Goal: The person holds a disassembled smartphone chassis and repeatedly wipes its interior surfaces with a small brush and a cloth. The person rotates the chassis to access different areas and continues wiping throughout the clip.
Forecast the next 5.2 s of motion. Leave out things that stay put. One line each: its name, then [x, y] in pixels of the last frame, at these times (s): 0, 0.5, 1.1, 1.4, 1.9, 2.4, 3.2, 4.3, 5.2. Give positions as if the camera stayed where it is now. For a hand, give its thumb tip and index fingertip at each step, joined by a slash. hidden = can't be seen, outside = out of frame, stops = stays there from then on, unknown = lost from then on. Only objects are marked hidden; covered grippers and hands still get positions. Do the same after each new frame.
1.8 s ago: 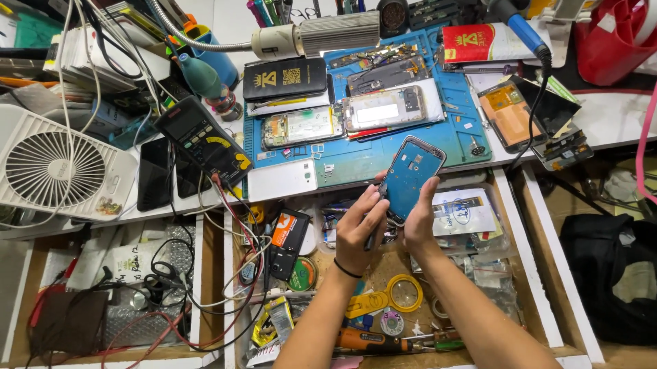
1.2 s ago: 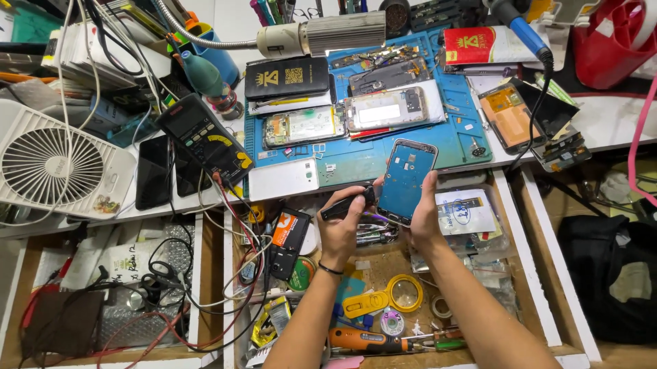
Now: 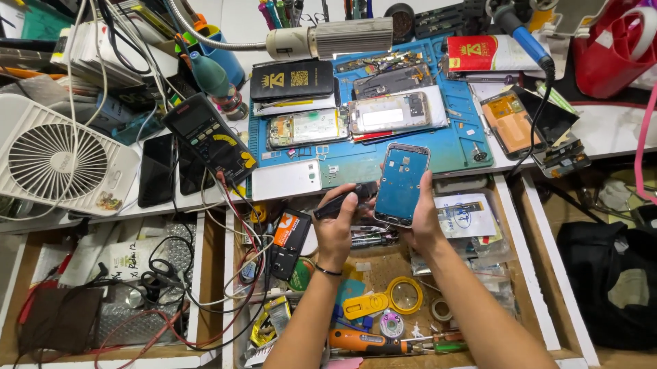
blue smartphone chassis: [401, 186] [391, 190] [390, 191] [387, 193] [389, 193] [381, 195] [387, 194] [382, 197] [382, 197]
small black brush: [345, 202] [350, 206] [351, 203] [352, 205] [337, 194] [342, 201] [343, 198] [329, 194] [331, 202]
left hand: [361, 194]/[361, 185] [360, 197]/[355, 185] [359, 195]/[354, 183] [360, 198]/[357, 188] [348, 186]/[349, 176] [351, 192]/[353, 182] [353, 191]/[354, 181] [334, 186]/[336, 181] [349, 194]/[346, 181]
right hand: [433, 170]/[383, 165] [413, 182]/[378, 168] [408, 188]/[378, 168] [402, 188]/[372, 170] [415, 177]/[367, 184] [398, 182]/[366, 176] [408, 187]/[373, 179] [405, 178]/[360, 189] [410, 179]/[361, 186]

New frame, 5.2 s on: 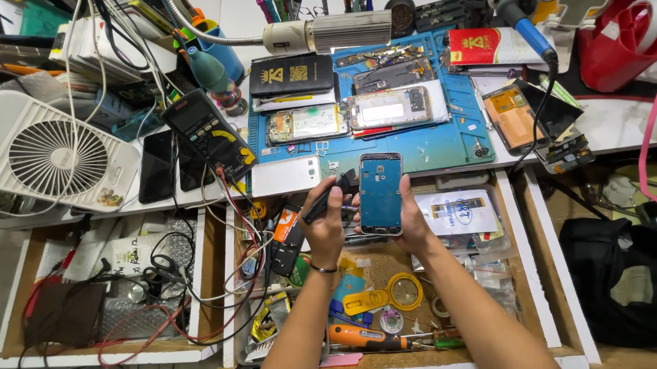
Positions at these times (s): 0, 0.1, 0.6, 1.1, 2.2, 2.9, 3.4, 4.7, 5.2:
blue smartphone chassis: [381, 194] [381, 193] [379, 195] [382, 195] [384, 195] [413, 175] [420, 175] [408, 178] [419, 176]
small black brush: [330, 198] [335, 200] [333, 198] [329, 190] [330, 192] [351, 210] [360, 212] [343, 205] [368, 226]
left hand: [347, 190]/[345, 178] [346, 192]/[345, 181] [340, 188]/[341, 179] [336, 182]/[338, 176] [332, 186]/[336, 179] [365, 201]/[368, 195] [374, 203]/[376, 194] [356, 196]/[357, 188] [377, 208]/[395, 193]
right hand: [409, 175]/[360, 182] [408, 178]/[361, 181] [403, 182]/[364, 171] [407, 173]/[358, 190] [404, 172]/[360, 191] [448, 170]/[401, 153] [456, 174]/[406, 153] [440, 166]/[386, 162] [453, 172]/[406, 155]

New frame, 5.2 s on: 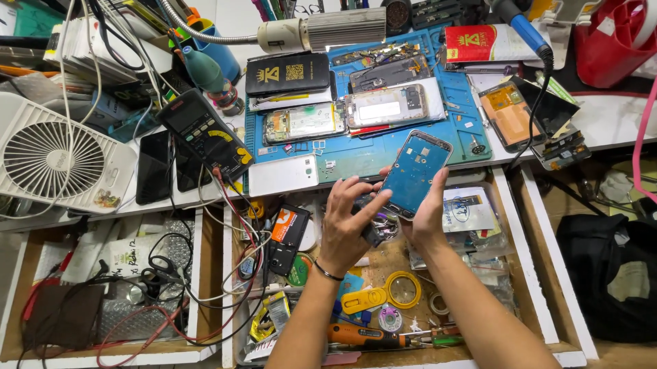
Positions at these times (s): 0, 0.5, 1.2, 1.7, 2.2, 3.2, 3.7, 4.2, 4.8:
blue smartphone chassis: [415, 174] [407, 177] [403, 180] [396, 182] [392, 183] [380, 193] stops
small black brush: [364, 225] [331, 211] [353, 216] [338, 202] [334, 203] [326, 204] stops
left hand: [373, 208]/[390, 192] [343, 200]/[335, 177] [376, 200]/[371, 191] [350, 188]/[356, 190] [350, 188]/[355, 190] [350, 187]/[354, 188] [340, 186]/[347, 188] stops
right hand: [448, 170]/[401, 154] [443, 173]/[389, 162] [436, 181]/[388, 167] [427, 167]/[376, 162] [422, 164]/[371, 164] [406, 170]/[357, 184] stops

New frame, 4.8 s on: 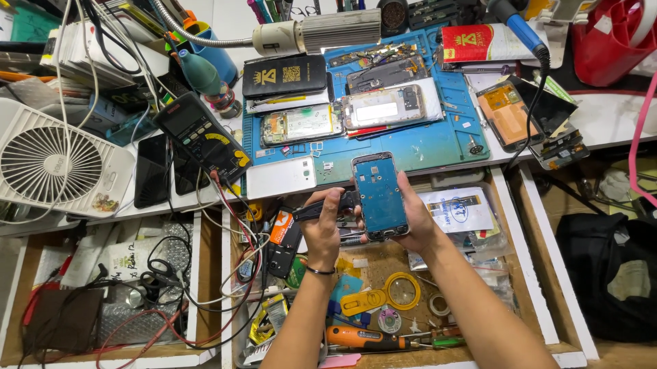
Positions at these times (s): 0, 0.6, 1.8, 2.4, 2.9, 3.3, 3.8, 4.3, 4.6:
blue smartphone chassis: [380, 195] [387, 186] [401, 181] [405, 178] [373, 224] [368, 190] [394, 180] [368, 198] [370, 198]
small black brush: [324, 207] [337, 211] [373, 245] [381, 236] [313, 203] [305, 196] [326, 203] [328, 202] [332, 203]
left hand: [340, 189]/[347, 189] [366, 199]/[368, 202] [386, 216]/[392, 209] [388, 208]/[393, 200] [334, 192]/[344, 194] [328, 189]/[328, 193] [318, 192]/[346, 194] [341, 192]/[340, 176] [343, 193]/[341, 177]
right hand: [404, 170]/[356, 189] [414, 165]/[368, 166] [423, 160]/[381, 167] [433, 157]/[387, 161] [395, 183]/[355, 213] [427, 158]/[379, 173] [395, 171]/[388, 158] [374, 190]/[370, 178] [373, 188]/[371, 176]

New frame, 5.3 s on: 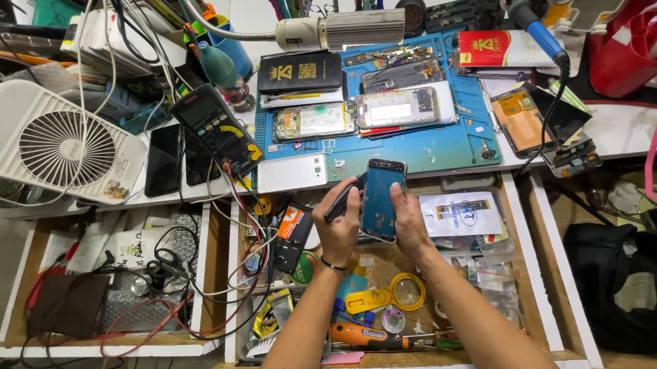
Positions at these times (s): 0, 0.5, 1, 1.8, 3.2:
blue smartphone chassis: [383, 200] [385, 201] [392, 197] [410, 186] [408, 185]
small black brush: [344, 200] [336, 192] [343, 191] [365, 214] [354, 197]
left hand: [354, 187]/[355, 177] [342, 184]/[347, 177] [350, 187]/[357, 178] [380, 203]/[384, 193] [362, 192]/[366, 187]
right hand: [393, 183]/[375, 184] [407, 176]/[369, 185] [419, 176]/[374, 184] [443, 171]/[402, 164] [437, 164]/[394, 163]

